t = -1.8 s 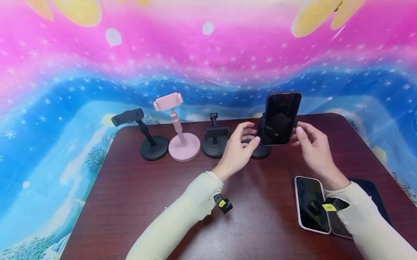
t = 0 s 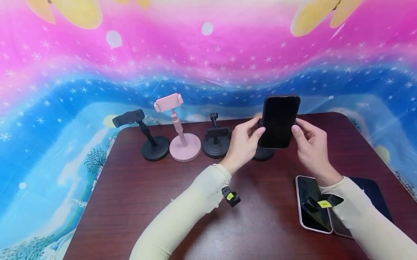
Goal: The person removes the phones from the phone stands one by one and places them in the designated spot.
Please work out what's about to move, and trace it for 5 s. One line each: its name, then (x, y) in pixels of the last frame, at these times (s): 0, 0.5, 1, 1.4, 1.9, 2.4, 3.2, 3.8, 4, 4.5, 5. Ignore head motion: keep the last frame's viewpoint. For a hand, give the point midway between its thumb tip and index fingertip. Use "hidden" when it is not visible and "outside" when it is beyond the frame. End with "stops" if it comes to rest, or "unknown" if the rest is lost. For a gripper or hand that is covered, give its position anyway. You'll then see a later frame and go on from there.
black smartphone in dark case: (280, 122) (278, 128) (273, 134) (263, 139) (253, 141) (239, 146) (226, 151) (221, 155) (220, 159) stops
black phone stand with round base: (263, 146) (264, 153) (259, 163) (251, 169) (244, 172) (232, 177) (223, 180) (220, 179) (219, 176) stops
left hand: (266, 122) (264, 128) (258, 134) (248, 139) (238, 142) (224, 147) (211, 153) (208, 157) (207, 159) stops
right hand: (294, 121) (293, 127) (289, 133) (280, 139) (270, 142) (257, 146) (243, 150) (239, 154) (238, 157) stops

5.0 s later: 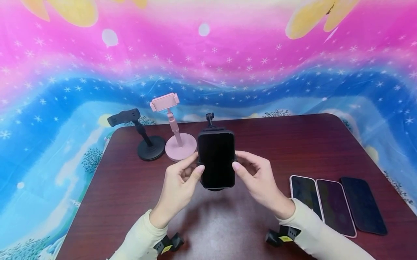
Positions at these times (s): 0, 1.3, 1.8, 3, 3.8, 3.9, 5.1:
right hand: (233, 159) (213, 143) (213, 144) (213, 142) (212, 139) (212, 139) (213, 134)

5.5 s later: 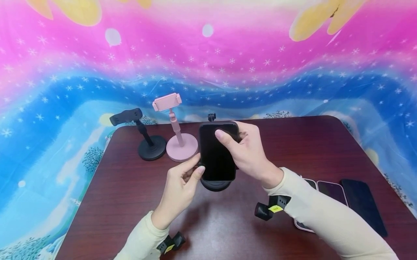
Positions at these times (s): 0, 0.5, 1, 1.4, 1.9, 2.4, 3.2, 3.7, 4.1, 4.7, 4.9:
black smartphone in dark case: (218, 152) (219, 149) (220, 146) (220, 144) (221, 141) (221, 140) (222, 137) (236, 117) (242, 118) (251, 120) (257, 119)
left hand: (206, 161) (206, 162) (207, 162) (206, 162) (206, 163) (206, 162) (207, 163) (206, 170) stops
right hand: (215, 132) (215, 129) (216, 124) (218, 121) (219, 118) (220, 116) (222, 114) (244, 88) (250, 89) (261, 90) (267, 89)

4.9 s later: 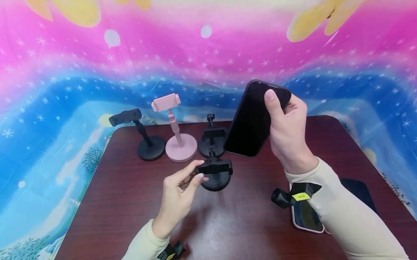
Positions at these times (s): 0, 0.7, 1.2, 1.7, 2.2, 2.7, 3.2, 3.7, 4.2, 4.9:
black smartphone in dark case: (255, 119) (260, 131) (260, 140) (261, 149) (263, 158) (264, 162) (263, 168) (265, 172) (270, 172) (280, 174)
black phone stand with round base: (214, 172) (215, 172) (214, 172) (214, 171) (215, 169) (215, 168) (215, 168) (215, 167) (217, 168) (228, 163)
left hand: (206, 168) (206, 168) (206, 169) (208, 167) (209, 163) (208, 162) (210, 160) (211, 160) (212, 157) (224, 150)
right hand: (264, 90) (268, 103) (267, 115) (268, 126) (269, 136) (270, 141) (268, 148) (270, 152) (276, 152) (285, 153)

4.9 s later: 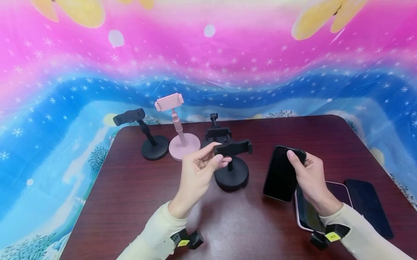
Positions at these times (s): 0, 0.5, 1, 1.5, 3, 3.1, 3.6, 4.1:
black smartphone in dark case: (283, 174) (287, 174) (290, 176) (291, 177) (293, 180) (292, 181) (289, 184) (286, 188)
black phone stand with round base: (231, 162) (241, 155) (248, 146) (250, 138) (252, 133) stops
left hand: (227, 150) (239, 140) (249, 129) (254, 122) (256, 117) stops
right hand: (289, 154) (293, 155) (295, 157) (295, 161) (298, 164) (297, 166) (293, 170) (287, 171)

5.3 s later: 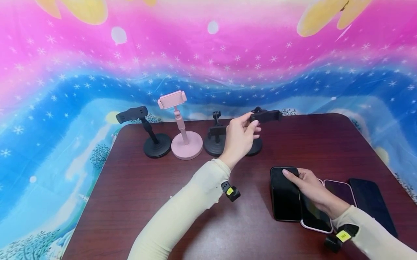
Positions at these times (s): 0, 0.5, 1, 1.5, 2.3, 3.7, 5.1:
left hand: (258, 116) (258, 116) (258, 116) (257, 116) (258, 116) (259, 121) (259, 170)
right hand: (284, 176) (284, 177) (283, 175) (283, 173) (281, 175) (282, 178) (275, 186)

